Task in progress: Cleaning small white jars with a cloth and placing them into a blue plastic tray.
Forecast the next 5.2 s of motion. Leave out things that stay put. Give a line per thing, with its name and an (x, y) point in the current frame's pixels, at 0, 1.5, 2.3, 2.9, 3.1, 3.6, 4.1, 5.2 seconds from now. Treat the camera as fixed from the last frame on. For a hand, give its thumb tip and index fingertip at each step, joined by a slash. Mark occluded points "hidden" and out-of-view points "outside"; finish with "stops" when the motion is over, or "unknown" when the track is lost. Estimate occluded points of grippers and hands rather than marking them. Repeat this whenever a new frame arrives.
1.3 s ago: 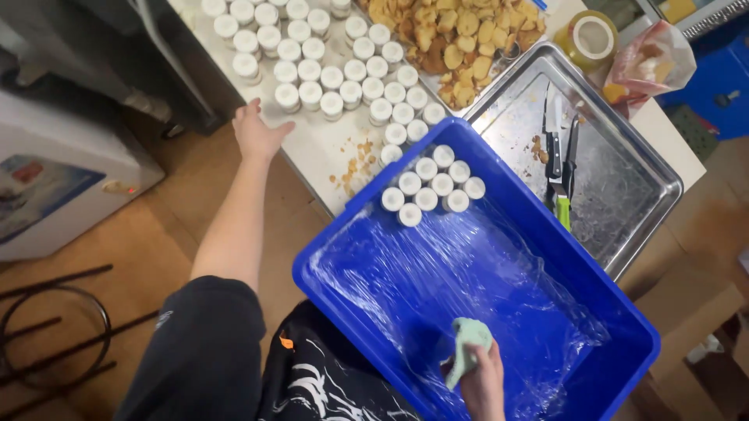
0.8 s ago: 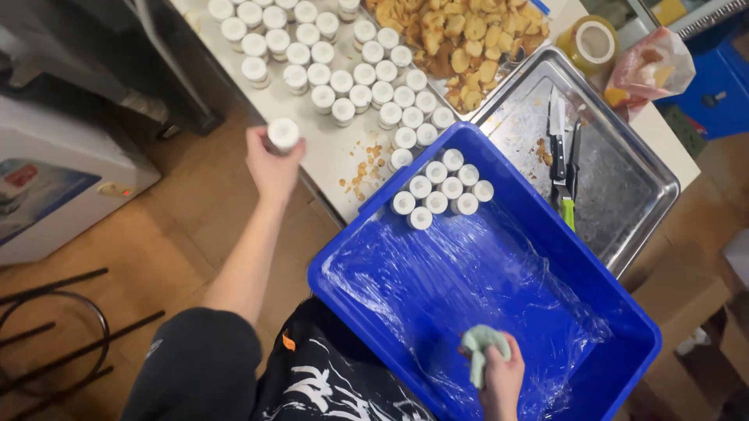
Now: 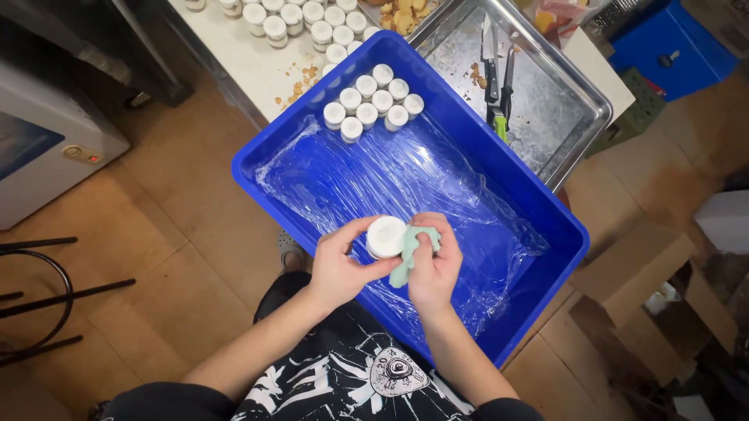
small white-lidded jar: (386, 237) (399, 256) (359, 243) (309, 194) (314, 185) (369, 185) (396, 254) (402, 278)
green and purple cloth: (413, 251) (433, 289) (425, 261) (428, 285) stops
black-handled pointed knife: (488, 58) (488, 58) (488, 58) (511, 59) (525, 63) (478, 179) (452, 278) (441, 318)
left hand: (396, 260)/(382, 219) (407, 273)/(402, 231) (380, 258)/(358, 218) (331, 209)/(320, 185) (335, 199)/(324, 177) (387, 209)/(386, 173) (408, 287)/(420, 244) (418, 304)/(423, 255)
right hand: (419, 232)/(416, 226) (436, 247)/(421, 253) (427, 242)/(430, 230) (513, 91)/(525, 88) (520, 94)/(531, 90) (506, 213)/(506, 195) (491, 302)/(499, 279) (500, 334)/(492, 309)

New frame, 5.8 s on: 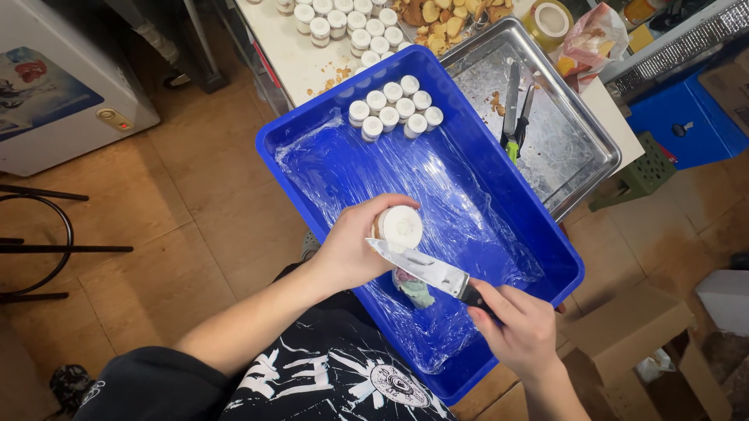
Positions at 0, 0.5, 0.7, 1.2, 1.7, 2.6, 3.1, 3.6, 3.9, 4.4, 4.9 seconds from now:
small white-lidded jar: (399, 227) (388, 207) (384, 201) (388, 213) (393, 224) (359, 198) (336, 193) (362, 166) (383, 158) (397, 156) (417, 185)
green and purple cloth: (413, 289) (413, 289) (413, 289) (413, 289) (413, 289) (413, 289) (413, 289) (422, 279) (421, 285) (422, 296) (454, 241)
black-handled pointed knife: (427, 270) (488, 227) (475, 235) (446, 251) (435, 266) (535, 181) (531, 134) stops
left hand: (415, 257)/(418, 210) (401, 228)/(401, 181) (391, 222)/(389, 174) (386, 232)/(402, 184) (393, 245)/(412, 199) (378, 218)/(359, 179) (350, 213)/(332, 181) (375, 181)/(360, 153) (391, 172)/(378, 151) (404, 167)/(389, 147) (428, 204)/(409, 174)
right hand: (470, 307)/(475, 279) (504, 280)/(502, 258) (499, 272)/(497, 254) (488, 280)/(482, 258) (488, 287)/(479, 267) (541, 210)/(542, 208) (513, 198)/(516, 193) (419, 276)/(421, 257) (419, 279)/(422, 267) (423, 291)/(422, 281) (449, 234)/(460, 224)

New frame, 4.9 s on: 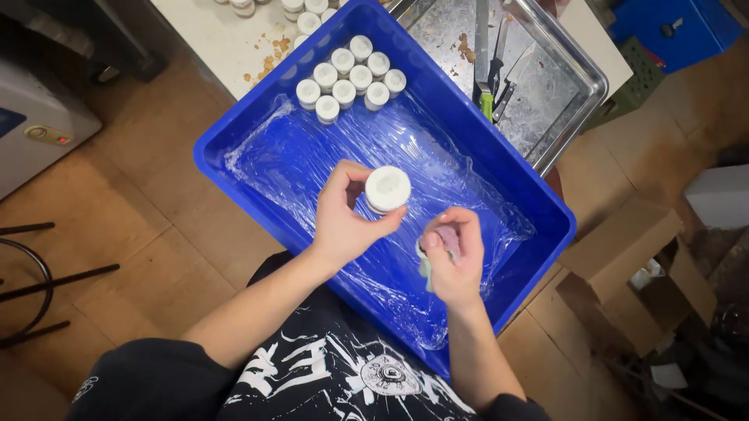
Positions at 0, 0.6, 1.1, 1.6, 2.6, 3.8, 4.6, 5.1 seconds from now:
small white-lidded jar: (387, 189) (412, 269) (420, 322) (411, 300) (387, 252) (350, 125) (358, 120) (349, 123)
green and purple cloth: (435, 251) outside outside (441, 324) (448, 380) (441, 317) (438, 319) (385, 272)
left hand: (402, 208)/(376, 178) (419, 292)/(404, 256) (410, 352)/(419, 310) (402, 330)/(414, 285) (410, 276)/(396, 234) (367, 135)/(342, 115) (373, 130)/(346, 122) (232, 71)/(217, 59)
right hand: (431, 234)/(442, 220) (457, 284)/(467, 272) (460, 299)/(454, 281) (443, 219)/(438, 221) (404, 274)/(431, 276) (445, 296)/(446, 298) (442, 299)/(442, 301) (397, 270)/(409, 264)

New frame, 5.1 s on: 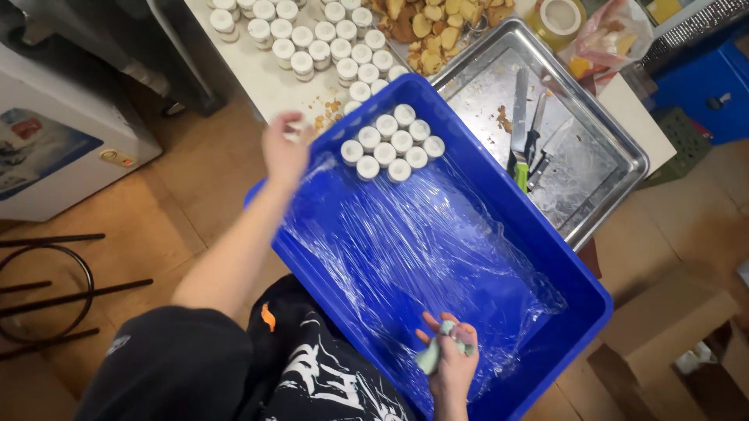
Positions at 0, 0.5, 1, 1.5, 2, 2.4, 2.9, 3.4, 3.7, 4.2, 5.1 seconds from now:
small white-lidded jar: (302, 64) (314, 79) (295, 80) (289, 199) (335, 293) (347, 365) (311, 365) (311, 367) (316, 378) (318, 388) (304, 353)
green and purple cloth: (440, 347) (432, 352) (455, 363) (478, 298) (383, 338) (371, 395) (338, 391) (339, 391) (341, 395) (339, 409) (367, 355)
left hand: (310, 128)/(299, 118) (335, 99)/(305, 81) (312, 88)/(287, 83) (311, 213)/(295, 189) (355, 318)/(333, 274) (352, 391)/(351, 315) (270, 340)/(337, 312) (292, 308)/(318, 323) (319, 317)/(329, 340) (324, 336)/(348, 346) (317, 371)/(313, 308)
right hand: (440, 331)/(453, 328) (418, 356)/(455, 345) (453, 383)/(471, 379) (490, 312)/(497, 314) (401, 319)/(412, 301) (379, 402)/(404, 364) (363, 369)/(362, 341) (356, 355)/(354, 333) (351, 348)/(343, 333) (326, 350)/(323, 339) (386, 326)/(385, 305)

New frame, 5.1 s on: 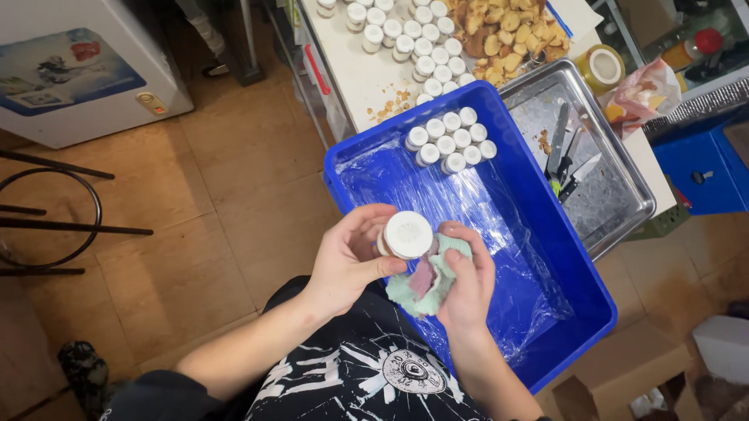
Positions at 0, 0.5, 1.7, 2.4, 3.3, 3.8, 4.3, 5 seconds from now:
small white-lidded jar: (406, 236) (403, 242) (407, 254) (386, 159) (394, 150) stops
small white-lidded jar: (372, 37) (372, 37) (372, 37) (372, 37) (372, 37) (356, 51) (338, 48) (435, 229)
green and purple cloth: (426, 278) (418, 286) (433, 228) (450, 321) (444, 307) (405, 326) (444, 312) (431, 291)
left hand: (402, 265)/(398, 215) (403, 284)/(385, 231) (402, 284)/(398, 237) (396, 168)/(381, 151) (363, 129)/(351, 103) (369, 76)/(348, 51) (348, 66)/(329, 57) (434, 246)/(427, 217)
right hand: (449, 251)/(449, 235) (406, 273)/(432, 273) (436, 220)/(439, 212) (475, 297)/(473, 295) (475, 286)/(468, 284) (410, 333)/(414, 328) (463, 297)/(456, 305) (416, 289)/(423, 281)

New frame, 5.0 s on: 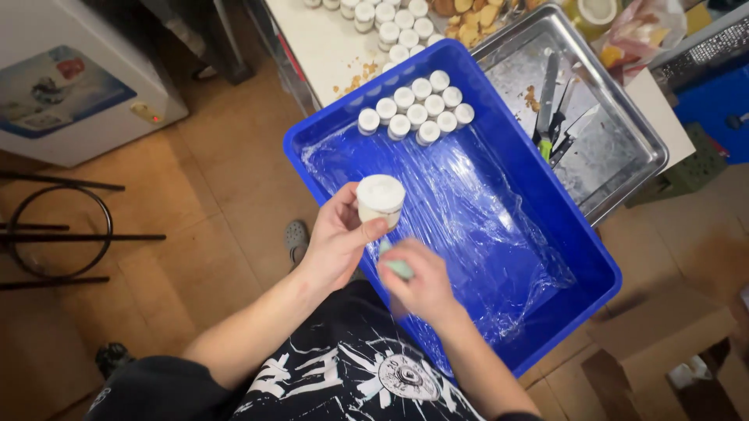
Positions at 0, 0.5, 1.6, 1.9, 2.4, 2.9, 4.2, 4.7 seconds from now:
small white-lidded jar: (379, 200) (414, 233) (420, 257) (416, 266) (400, 293) (389, 311) (373, 180) (371, 148)
green and purple cloth: (397, 268) (450, 291) (444, 283) (441, 287) (433, 290) (421, 288) (446, 303) (429, 315)
left hand: (383, 219)/(380, 189) (426, 266)/(411, 217) (394, 219)/(417, 231) (397, 224)/(415, 244) (404, 246)/(416, 264) (410, 278)/(423, 290) (387, 191)/(370, 170) (384, 157)/(364, 140)
right hand: (381, 267)/(388, 258) (461, 275)/(474, 258) (450, 269)/(462, 261) (445, 270)/(456, 261) (431, 275)/(436, 264) (410, 283)/(412, 271) (463, 281)/(459, 274) (443, 291)/(441, 288)

